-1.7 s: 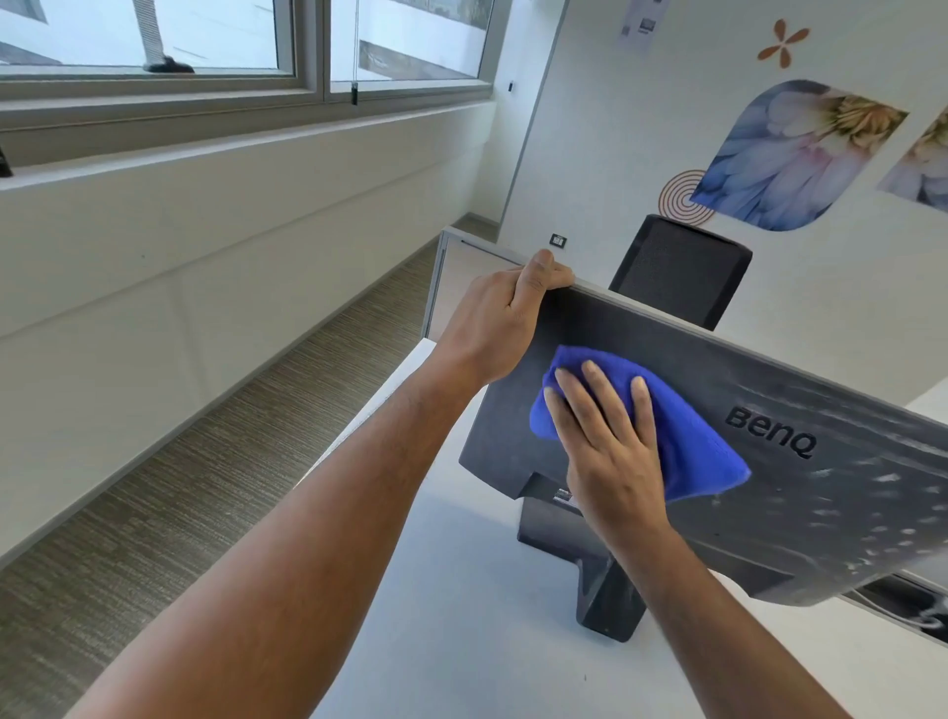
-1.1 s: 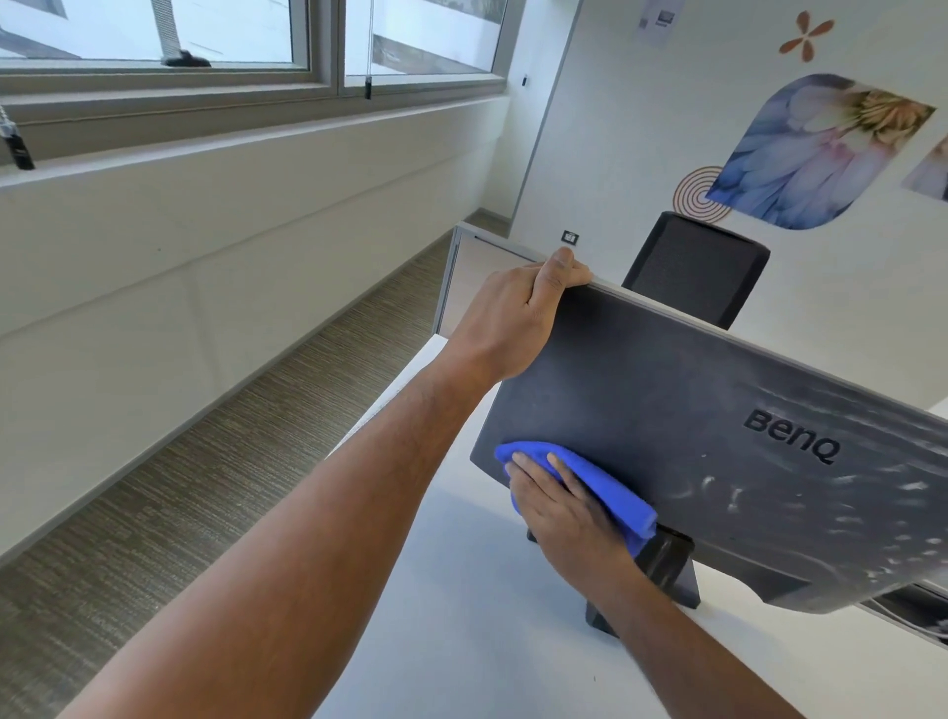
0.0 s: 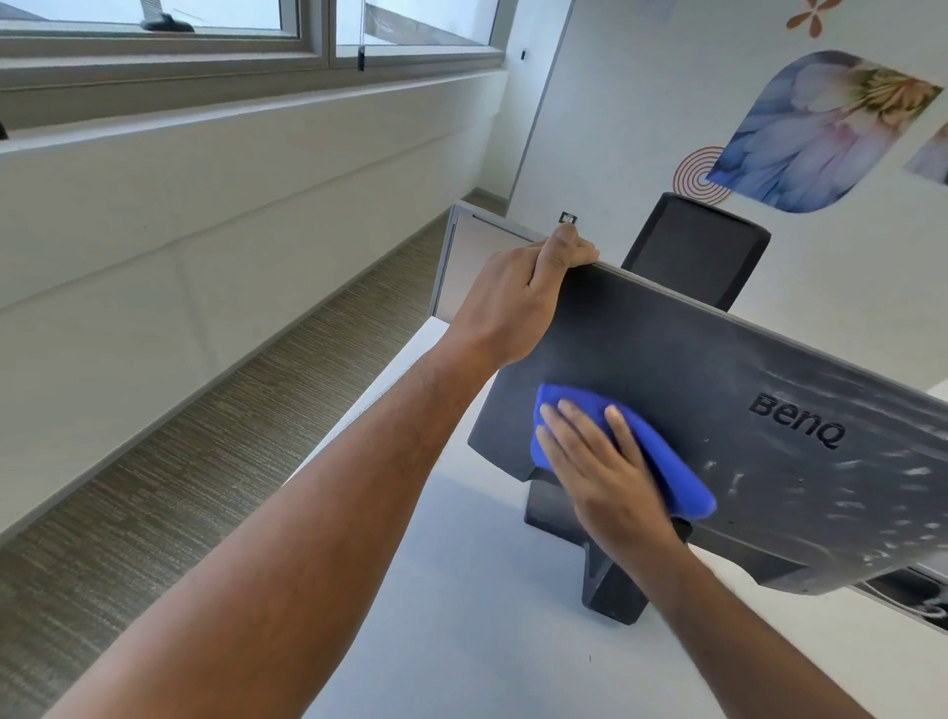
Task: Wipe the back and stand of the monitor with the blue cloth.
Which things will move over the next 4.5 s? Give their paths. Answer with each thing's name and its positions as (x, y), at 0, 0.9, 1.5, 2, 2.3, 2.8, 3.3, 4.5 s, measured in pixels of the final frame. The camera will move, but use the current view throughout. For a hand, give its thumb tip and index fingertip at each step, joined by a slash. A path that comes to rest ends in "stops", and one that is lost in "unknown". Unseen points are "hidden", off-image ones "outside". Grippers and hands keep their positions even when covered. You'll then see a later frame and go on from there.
blue cloth: (630, 449) (594, 427) (604, 471) (568, 413) (553, 484) (641, 396) (625, 465) (788, 446)
black BenQ monitor: (733, 439) (732, 440) (737, 440) (734, 438) (735, 437) (747, 441) (756, 451) (761, 457)
left hand: (560, 228)/(596, 260) (562, 229)/(597, 259) (562, 230)/(596, 258) (560, 230)/(592, 258) (556, 233)/(589, 259) (563, 239)/(598, 255) (568, 244)/(599, 254) (599, 305)/(624, 255)
right hand: (591, 445)/(557, 406) (562, 428)/(529, 382) (567, 477)/(540, 432) (511, 412)/(502, 360) (502, 500)/(480, 459) (626, 380)/(615, 330) (601, 475)/(570, 424) (805, 430)/(867, 373)

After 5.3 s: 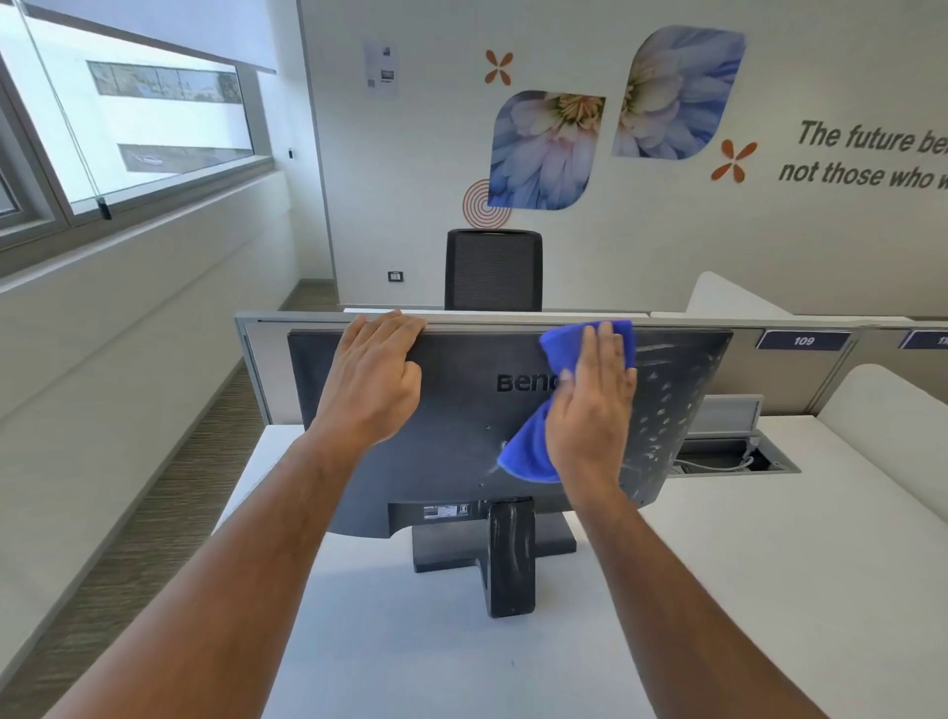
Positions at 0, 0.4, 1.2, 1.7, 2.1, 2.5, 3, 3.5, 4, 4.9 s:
blue cloth: (567, 403) (506, 406) (537, 425) (501, 450) (523, 442) (461, 475) (523, 473) (471, 489) (491, 487) (505, 457)
right hand: (573, 375)/(597, 336) (453, 399)/(471, 350) (554, 388)/(572, 357) (522, 422)/(530, 385) (531, 417)/(555, 384) (487, 462)/(477, 425) (547, 443)/(577, 419) (503, 483)/(492, 451) (537, 475)/(553, 479) (551, 470)/(561, 478)

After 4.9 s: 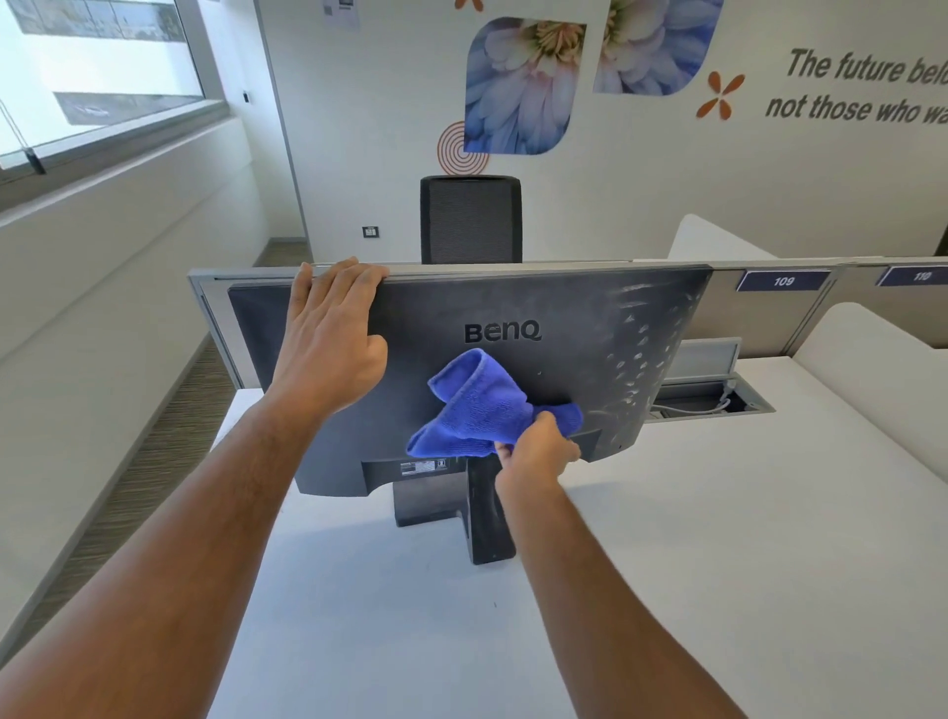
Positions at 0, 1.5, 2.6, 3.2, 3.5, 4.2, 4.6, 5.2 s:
blue cloth: (481, 409) (422, 400) (512, 355) (608, 345) (545, 362) (610, 400) (639, 348) (608, 419)
left hand: (362, 335)/(380, 267) (360, 339)/(379, 269) (366, 333)/(381, 265) (377, 325)/(391, 272) (461, 325)/(477, 277) (485, 326)/(502, 263) stops
right hand: (528, 421)/(539, 428) (435, 359)/(457, 332) (498, 311)/(512, 284) (627, 296)/(652, 272) (533, 343)/(547, 295) (665, 373)/(657, 370) (694, 295)/(686, 292) (663, 387)/(646, 390)

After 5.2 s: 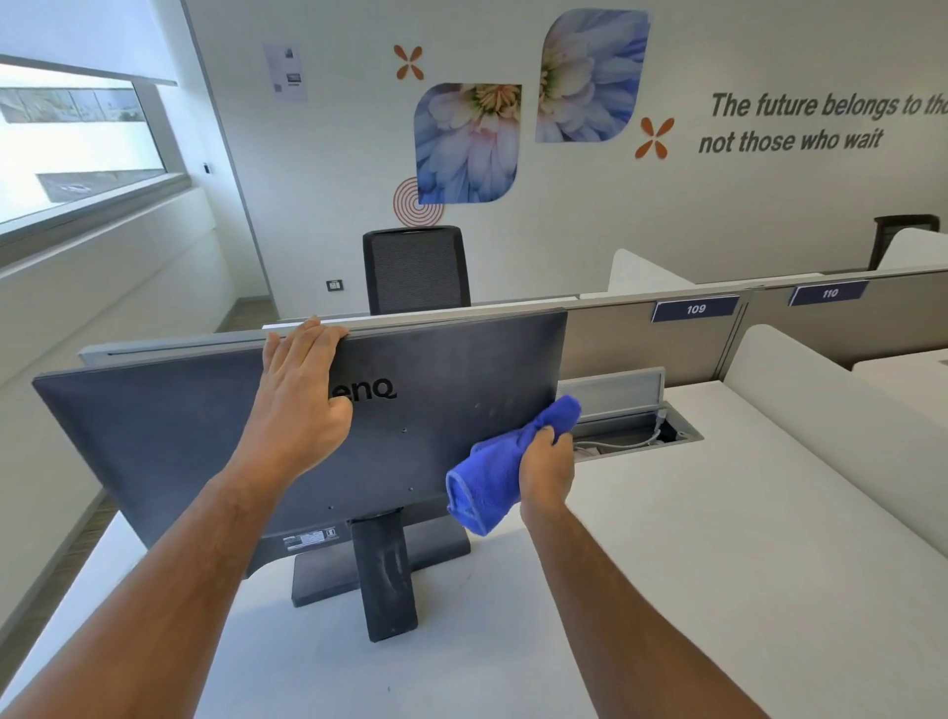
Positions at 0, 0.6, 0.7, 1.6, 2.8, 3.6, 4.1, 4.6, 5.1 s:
blue cloth: (501, 468) (447, 421) (458, 424) (442, 427) (495, 469) (505, 412) (458, 528) (462, 507) (465, 489)
left hand: (329, 393)/(342, 328) (328, 393)/(340, 329) (330, 391)/(342, 328) (339, 395)/(342, 330) stops
right hand: (550, 431)/(539, 435) (443, 410)/(464, 364) (457, 408)/(483, 363) (445, 421)/(472, 370) (535, 437)/(545, 428) (515, 389)/(542, 363) (490, 503)/(494, 502) (479, 473)/(493, 465) (497, 451)/(510, 441)

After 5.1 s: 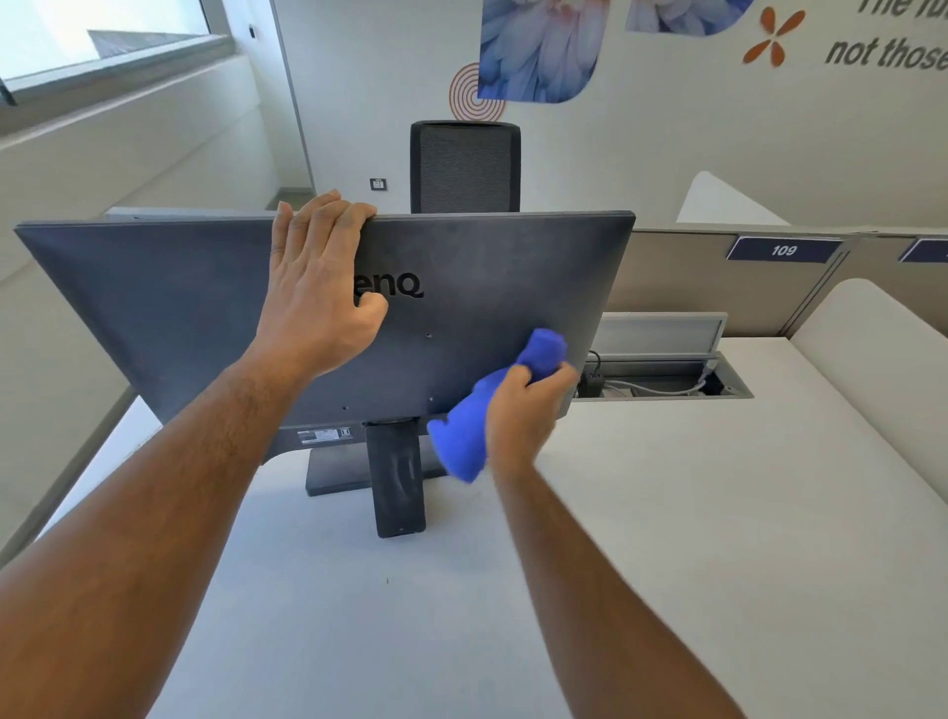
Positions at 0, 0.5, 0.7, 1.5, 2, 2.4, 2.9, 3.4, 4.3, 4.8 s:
blue cloth: (486, 411) (491, 454) (457, 468) (436, 491) (466, 467) (428, 506) (452, 553) (293, 525) (287, 471) (224, 530)
black BenQ monitor: (363, 329) (361, 330) (358, 329) (354, 325) (354, 325) (354, 326) (350, 328) (341, 331) stops
left hand: (367, 290)/(368, 213) (369, 292)/(368, 215) (367, 292)/(366, 215) (368, 293)/(366, 212) (367, 294)/(364, 210) (365, 292)/(364, 205) (307, 284)/(318, 203) (226, 276)/(194, 214) (230, 279)/(198, 215) (233, 278)/(200, 213)
right hand: (527, 376)/(543, 368) (522, 432)/(537, 430) (481, 439)/(491, 435) (445, 444)/(440, 435) (515, 429)/(517, 431) (442, 456)/(433, 452) (469, 490)/(463, 500) (346, 458)/(334, 466) (347, 451)/(343, 452) (270, 451)/(267, 441)

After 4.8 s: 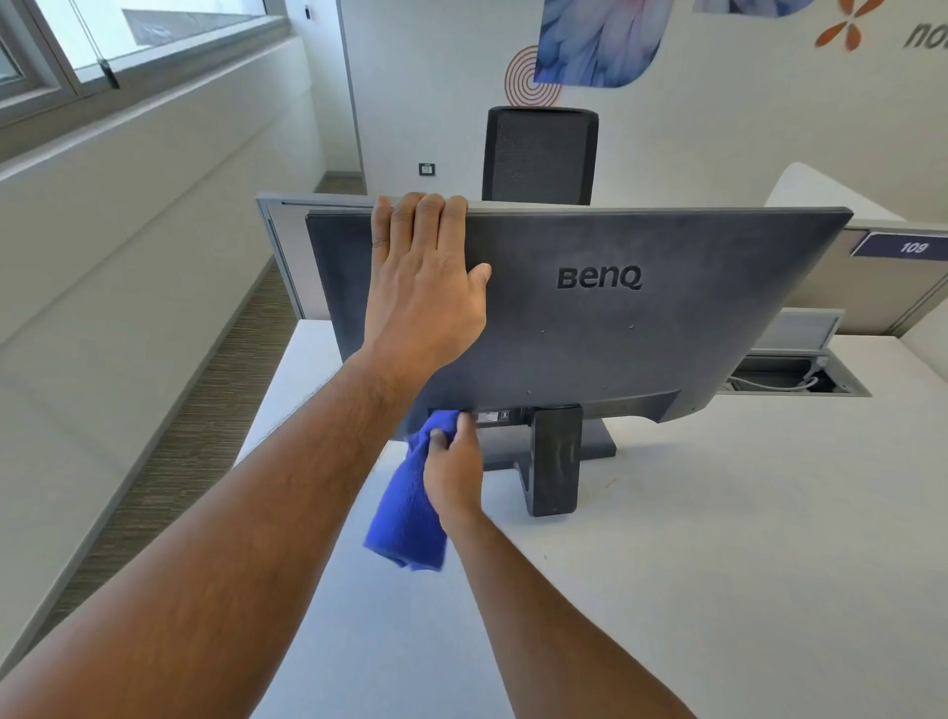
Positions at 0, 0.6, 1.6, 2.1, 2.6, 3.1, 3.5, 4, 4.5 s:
blue cloth: (412, 501) (432, 467) (574, 492) (584, 574) (578, 503) (587, 590) (604, 458) (587, 531) (579, 518)
left hand: (481, 265)/(457, 203) (481, 267)/(457, 206) (503, 272)/(471, 200) stops
right hand: (447, 429)/(442, 419) (470, 417)/(490, 417) (598, 446)/(585, 436) (599, 516)/(578, 506) (595, 451)/(585, 445) (584, 520)/(577, 521) (549, 479)/(531, 432) (533, 529)/(522, 504) (524, 517)/(516, 490)

